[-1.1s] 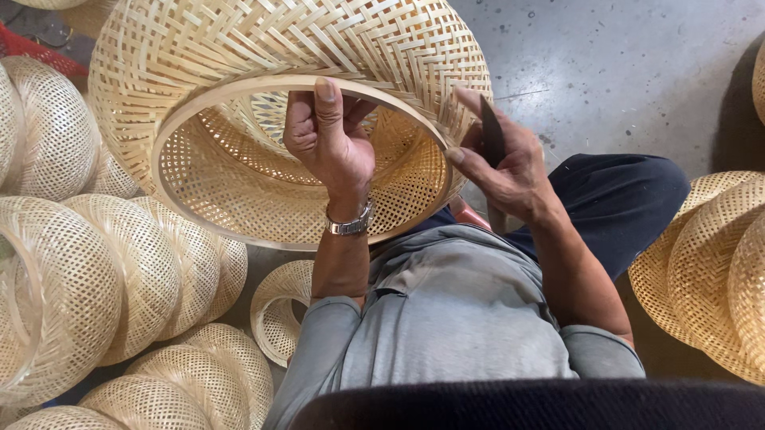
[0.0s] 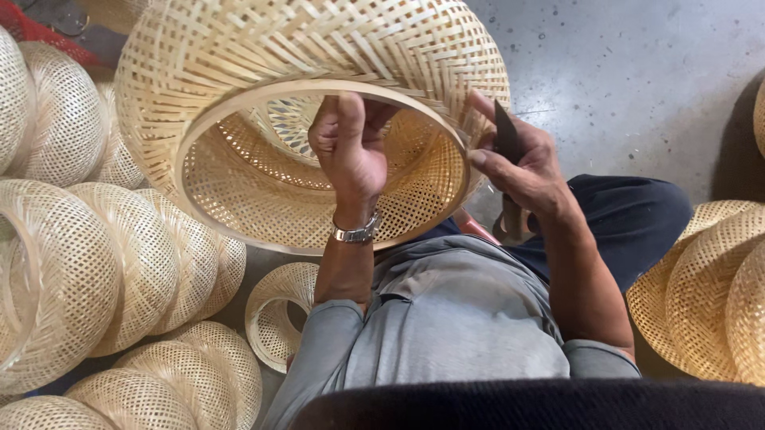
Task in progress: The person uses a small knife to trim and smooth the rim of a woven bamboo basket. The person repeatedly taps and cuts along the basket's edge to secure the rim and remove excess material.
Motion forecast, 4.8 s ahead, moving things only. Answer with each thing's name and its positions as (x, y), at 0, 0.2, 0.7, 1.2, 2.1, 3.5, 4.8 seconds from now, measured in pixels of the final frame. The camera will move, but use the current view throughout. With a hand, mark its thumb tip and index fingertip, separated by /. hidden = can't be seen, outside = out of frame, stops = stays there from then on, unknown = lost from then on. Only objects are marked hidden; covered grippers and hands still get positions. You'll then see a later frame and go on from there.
large woven bamboo basket: (313, 107) (317, 109) (309, 121) (307, 122) (331, 107) (343, 103) (349, 108)
knife with wooden handle: (512, 171) (526, 167) (519, 164) (507, 158) (559, 139) (539, 123) (597, 89)
left hand: (349, 97)/(360, 81) (346, 95)/(353, 86) (380, 99)/(378, 86) (383, 105)/(383, 91) (393, 93)/(387, 72) (446, 98)/(443, 74) (430, 94)/(421, 87)
right hand: (475, 157)/(478, 99) (487, 149)/(486, 95) (472, 130)/(466, 86) (452, 134)/(465, 76) (503, 107)/(499, 91) (494, 106)/(510, 117) (513, 89)/(560, 12)

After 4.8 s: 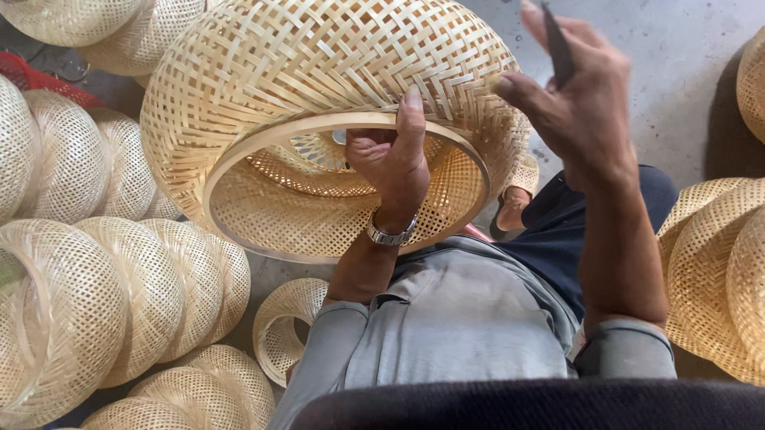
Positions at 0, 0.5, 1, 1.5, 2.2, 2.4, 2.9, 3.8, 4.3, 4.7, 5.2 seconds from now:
large woven bamboo basket: (333, 119) (330, 119) (319, 125) (326, 119) (325, 116) (324, 117) (320, 122) (319, 126) (325, 129) (333, 121) (345, 120)
knife with wooden handle: (571, 84) (538, 98) (545, 110) (525, 131) (556, 141) (563, 137) (555, 141) (518, 154) (530, 148) (541, 101) (558, 119)
left hand: (411, 100)/(402, 94) (412, 106)/(396, 91) (420, 110)/(395, 96) (431, 123)/(411, 98) (433, 118)/(419, 102) (436, 114)/(420, 95) (442, 121)/(432, 100) (441, 115)/(432, 93) (450, 116)/(446, 93) (454, 122)/(447, 107) (423, 102)/(432, 104)
right hand: (491, 89)/(529, 13) (454, 107)/(492, 29) (498, 94)/(507, 34) (433, 178)/(418, 99) (493, 120)/(486, 93) (476, 119)/(489, 97) (454, 117)/(482, 113) (450, 110)/(473, 117) (460, 101)/(485, 124) (475, 81)/(489, 112) (474, 91)/(486, 117)

